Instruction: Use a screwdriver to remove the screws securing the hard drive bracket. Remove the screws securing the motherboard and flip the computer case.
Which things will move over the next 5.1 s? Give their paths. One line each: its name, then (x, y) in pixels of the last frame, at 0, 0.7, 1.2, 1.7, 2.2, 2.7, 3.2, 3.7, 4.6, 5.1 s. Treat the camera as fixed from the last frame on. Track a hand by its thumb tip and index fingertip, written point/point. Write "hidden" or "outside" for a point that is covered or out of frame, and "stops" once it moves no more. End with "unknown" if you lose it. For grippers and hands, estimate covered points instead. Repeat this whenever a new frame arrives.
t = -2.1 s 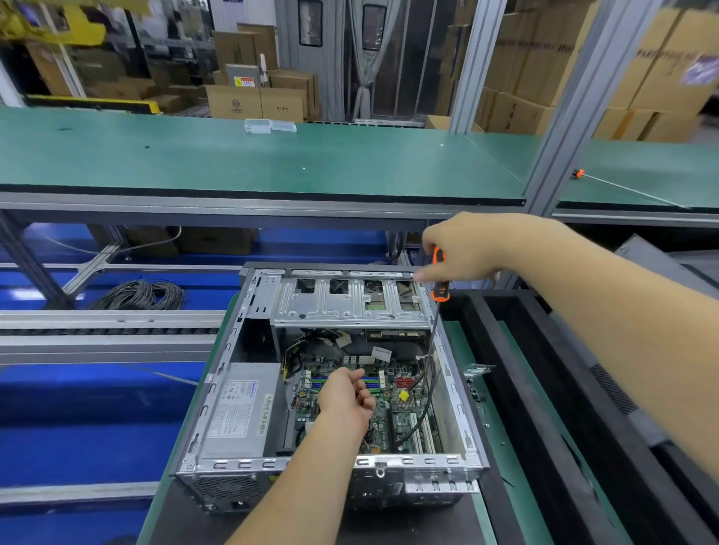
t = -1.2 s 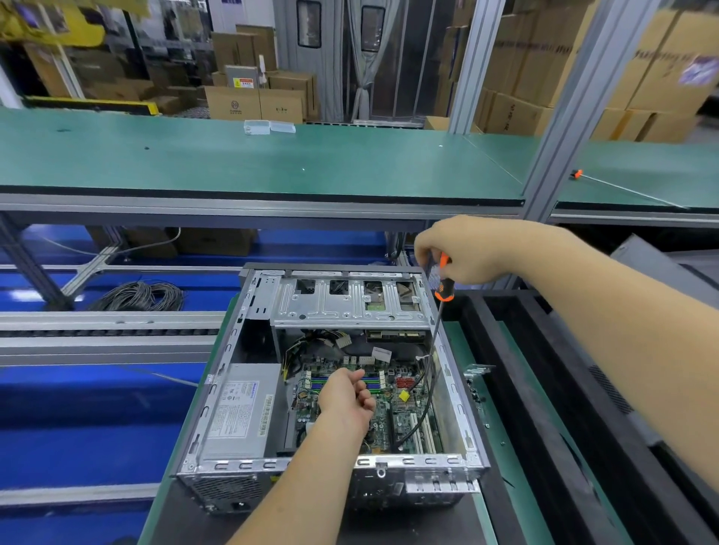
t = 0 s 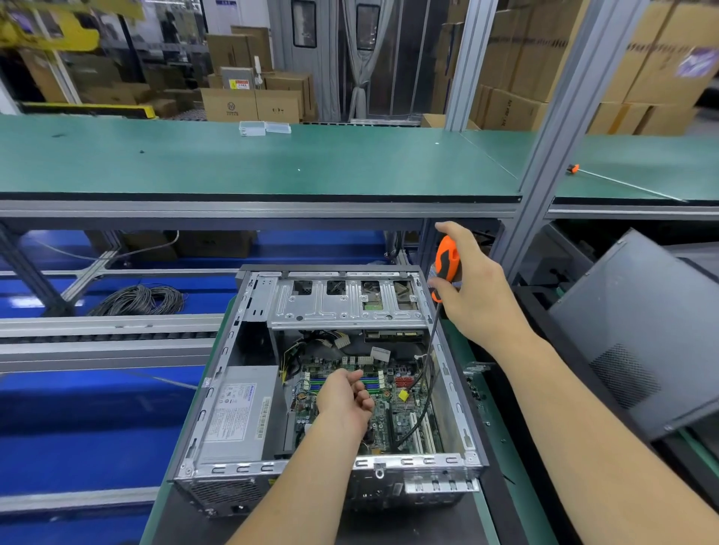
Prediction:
long screwdriver with orange and black handle: (438, 294) (443, 217) (451, 203) (435, 266) (400, 255) (392, 257) (418, 199) (506, 244) (445, 389) (445, 389)
left hand: (356, 385)/(364, 377) (359, 369)/(382, 378) (356, 367)/(369, 381) (281, 303)/(281, 321) (270, 357)/(258, 373) (270, 353)/(258, 372) (271, 357)/(258, 372) (277, 330)/(272, 356) (435, 316)/(448, 314) (504, 328)/(505, 329)
right hand: (428, 281)/(435, 223) (441, 185)/(472, 108) (446, 168)/(483, 91) (422, 235)/(446, 175) (404, 227)/(426, 165) (388, 230)/(403, 171) (419, 149)/(459, 85) (497, 198)/(528, 167) (467, 330)/(453, 334) (511, 389)/(490, 387)

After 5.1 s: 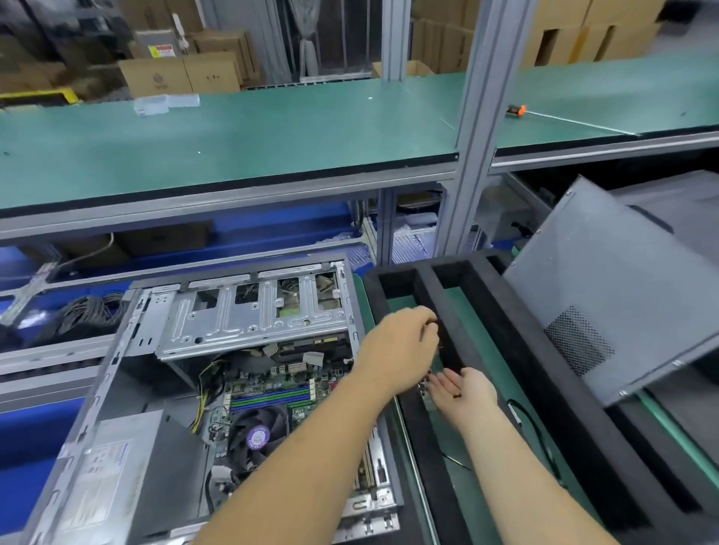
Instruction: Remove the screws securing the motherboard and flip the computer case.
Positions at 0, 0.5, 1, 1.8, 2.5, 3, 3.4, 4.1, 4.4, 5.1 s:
open desktop computer case: (228, 407) (228, 407) (236, 418) (208, 421) (176, 435) (199, 421) (212, 423) (216, 437) (211, 449) (211, 448)
left hand: (430, 322)/(435, 320) (359, 317)/(367, 311) (205, 369)/(204, 365) (183, 385)/(167, 419) (190, 413)/(174, 450) (169, 363)/(158, 336) (170, 382)/(136, 385) (123, 417)/(75, 429) (169, 383)/(165, 385) (199, 403)/(204, 419)
right hand: (457, 375)/(436, 375) (465, 371)/(452, 385) (344, 368)/(367, 357) (331, 365)/(340, 370) (314, 329)/(312, 341) (320, 387)/(331, 336) (324, 320)/(327, 283) (320, 333)/(324, 301) (306, 371)/(317, 349) (311, 379)/(307, 388)

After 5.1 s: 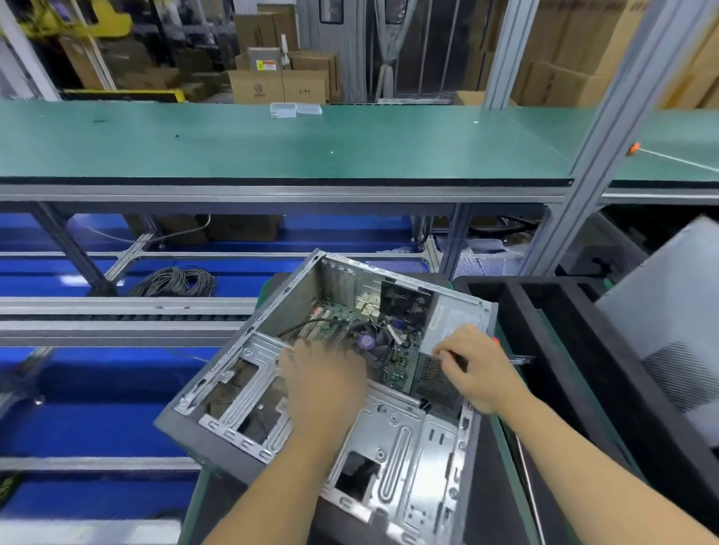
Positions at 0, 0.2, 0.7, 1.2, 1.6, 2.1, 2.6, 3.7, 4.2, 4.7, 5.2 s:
long screwdriver with orange and black handle: (521, 449) (521, 449) (521, 449) (521, 449) (505, 357) (520, 367) (553, 195) (431, 240) (420, 238) (411, 234) (425, 236)
open desktop computer case: (346, 396) (344, 395) (365, 397) (381, 401) (381, 401) (379, 405) stops
left hand: (345, 355)/(335, 373) (351, 353)/(340, 374) (386, 361)/(369, 393) (415, 368)/(380, 402) (415, 370)/(378, 401) (421, 376)/(382, 404) (422, 382)/(380, 407) (415, 386)/(372, 405) stops
right hand: (442, 353)/(435, 361) (458, 374)/(469, 335) (464, 354)/(476, 311) (500, 352)/(519, 379) (504, 381)/(513, 391) (501, 368)/(508, 379) (512, 173)/(505, 197) (423, 246)/(432, 247) (418, 244)/(427, 245) (411, 242)/(424, 196) (409, 187)/(440, 208)

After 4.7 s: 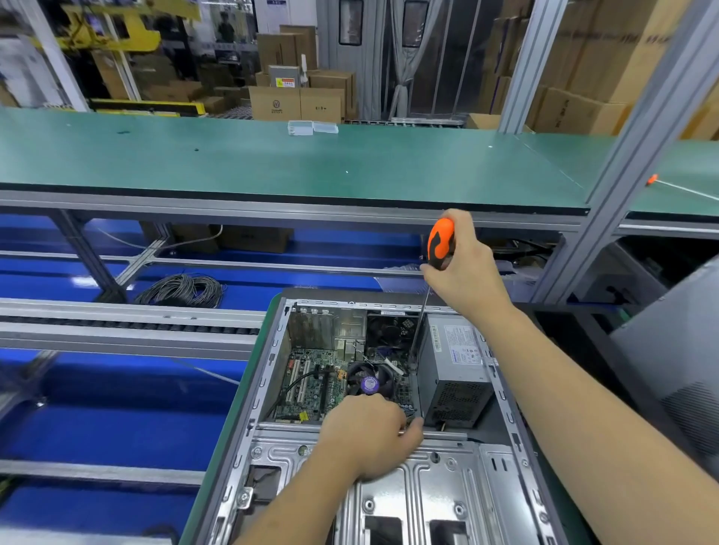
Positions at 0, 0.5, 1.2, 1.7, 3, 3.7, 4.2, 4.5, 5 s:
long screwdriver with orange and black handle: (431, 272) (443, 274) (444, 274) (442, 272) (448, 274) (458, 272) (452, 266) stops
left hand: (423, 417)/(378, 436) (423, 418)/(379, 433) (405, 382)/(387, 403) (402, 382)/(387, 403) stops
right hand: (425, 268)/(440, 223) (425, 213)/(455, 235) (414, 249)/(427, 241) (419, 260)/(426, 241) (418, 267)/(427, 243) (421, 243)/(457, 242) (420, 241)/(448, 233) (423, 240)/(452, 242) (423, 242)/(452, 243)

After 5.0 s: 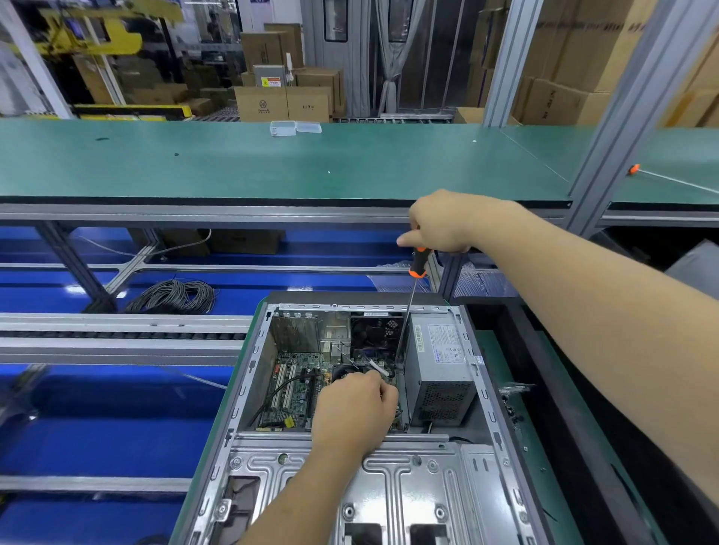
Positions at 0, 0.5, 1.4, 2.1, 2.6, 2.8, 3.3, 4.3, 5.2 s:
long screwdriver with orange and black handle: (417, 273) (411, 271) (417, 263) (446, 203) (432, 214) (400, 235) (361, 256) (351, 273) (353, 271)
open desktop computer case: (365, 433) (365, 433) (365, 433) (365, 433) (365, 433) (364, 434) (382, 437) (384, 432) (384, 432)
left hand: (383, 382)/(368, 406) (383, 381)/(369, 405) (379, 377)/(368, 401) (390, 374)/(380, 378) (293, 356)/(302, 344) (247, 334)/(245, 358) (271, 365)/(264, 389) (278, 357)/(271, 371) (277, 357)/(271, 370)
right hand: (400, 243)/(430, 242) (405, 247)/(410, 241) (412, 249)/(426, 179) (435, 173)/(482, 74) (430, 185)/(470, 98) (397, 208)/(425, 131) (357, 234)/(380, 180) (349, 257)/(366, 215) (351, 255)/(366, 214)

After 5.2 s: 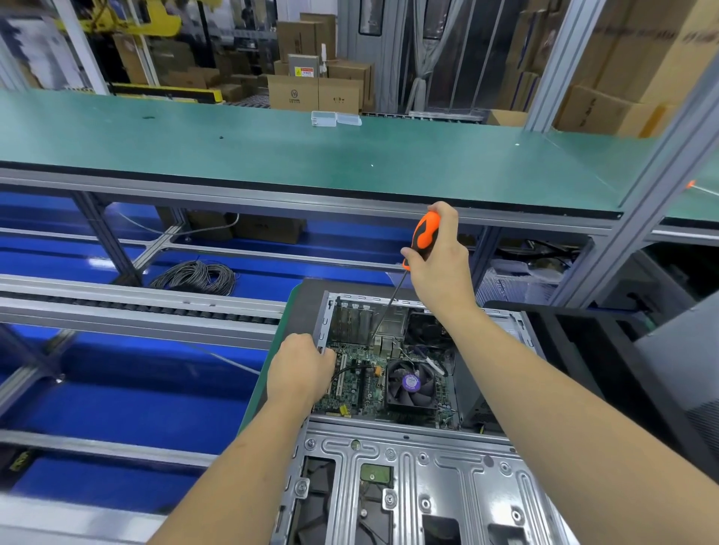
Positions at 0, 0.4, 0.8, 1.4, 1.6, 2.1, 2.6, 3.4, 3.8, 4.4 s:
long screwdriver with orange and black handle: (408, 265) (406, 264) (404, 264) (404, 264) (403, 264) (402, 263) (376, 261) (390, 258) stops
right hand: (406, 249)/(427, 209) (405, 247)/(426, 208) (404, 248)/(425, 208) (403, 247)/(425, 207) (402, 247)/(424, 207) (401, 247)/(422, 204) (354, 213)/(386, 224) (386, 224)/(389, 221) (367, 227)/(382, 224) (359, 226)/(399, 225)

